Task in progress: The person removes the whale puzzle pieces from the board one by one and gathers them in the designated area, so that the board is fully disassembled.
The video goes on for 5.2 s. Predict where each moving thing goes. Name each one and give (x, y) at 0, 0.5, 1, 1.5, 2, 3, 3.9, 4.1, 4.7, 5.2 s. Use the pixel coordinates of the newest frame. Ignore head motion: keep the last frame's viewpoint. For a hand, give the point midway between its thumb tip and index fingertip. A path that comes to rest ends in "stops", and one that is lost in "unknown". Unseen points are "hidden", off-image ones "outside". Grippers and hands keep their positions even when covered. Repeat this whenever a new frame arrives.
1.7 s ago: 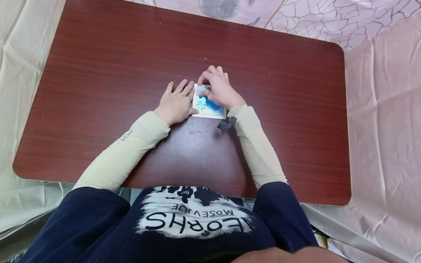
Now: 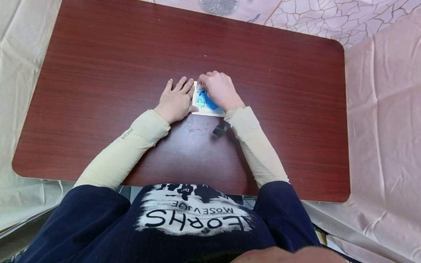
pale green and blue corner puzzle piece: (201, 88) (201, 88) (202, 88) (201, 89) (201, 89) (201, 92) (253, 89) (257, 95) (256, 99) (256, 100)
left hand: (200, 98) (202, 107) stops
right hand: (205, 86) (204, 85) (207, 88) (205, 88) (207, 90) (206, 89) (257, 85) (261, 91) (260, 95) (259, 97)

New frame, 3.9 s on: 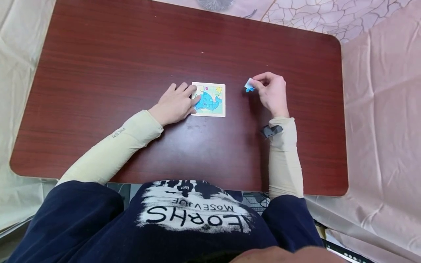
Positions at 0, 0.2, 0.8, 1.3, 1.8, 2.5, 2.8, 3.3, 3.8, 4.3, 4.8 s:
pale green and blue corner puzzle piece: (250, 85) (254, 91) (254, 95) stops
right hand: (254, 81) (259, 87) (257, 91) (256, 93) (256, 91) (221, 91) (213, 90) (211, 92) stops

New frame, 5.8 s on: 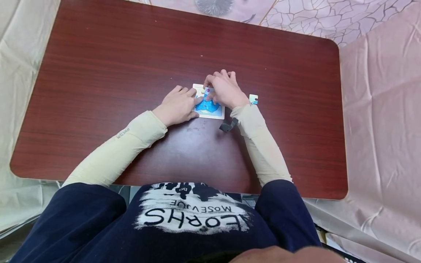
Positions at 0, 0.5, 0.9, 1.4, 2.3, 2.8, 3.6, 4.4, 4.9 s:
puzzle piece with pink spot: (209, 91) (210, 91) (210, 90) (213, 91) (254, 92) (271, 101) stops
right hand: (211, 94) (214, 90) (213, 90) (216, 90) (259, 88) (279, 96) (275, 95) (233, 89) (223, 93)

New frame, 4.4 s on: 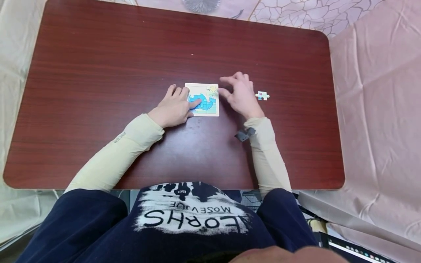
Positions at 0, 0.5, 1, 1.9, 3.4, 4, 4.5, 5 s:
right hand: (225, 86) (215, 91) (215, 91) (217, 94) (214, 88) (215, 91) (214, 91) (217, 83)

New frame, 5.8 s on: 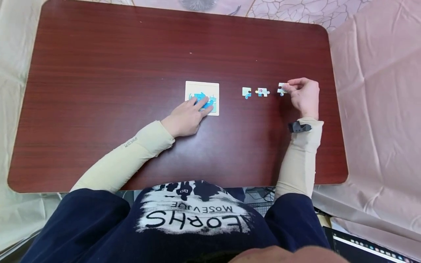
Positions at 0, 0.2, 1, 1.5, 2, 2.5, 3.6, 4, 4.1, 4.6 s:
corner puzzle piece with yellow sun: (282, 88) (281, 91) (278, 94) stops
left hand: (211, 112) (212, 112) (210, 114) (209, 114) (201, 115) (194, 115) (195, 115) (196, 117) stops
right hand: (287, 85) (286, 87) (282, 90) (268, 78) (213, 85) (195, 97) stops

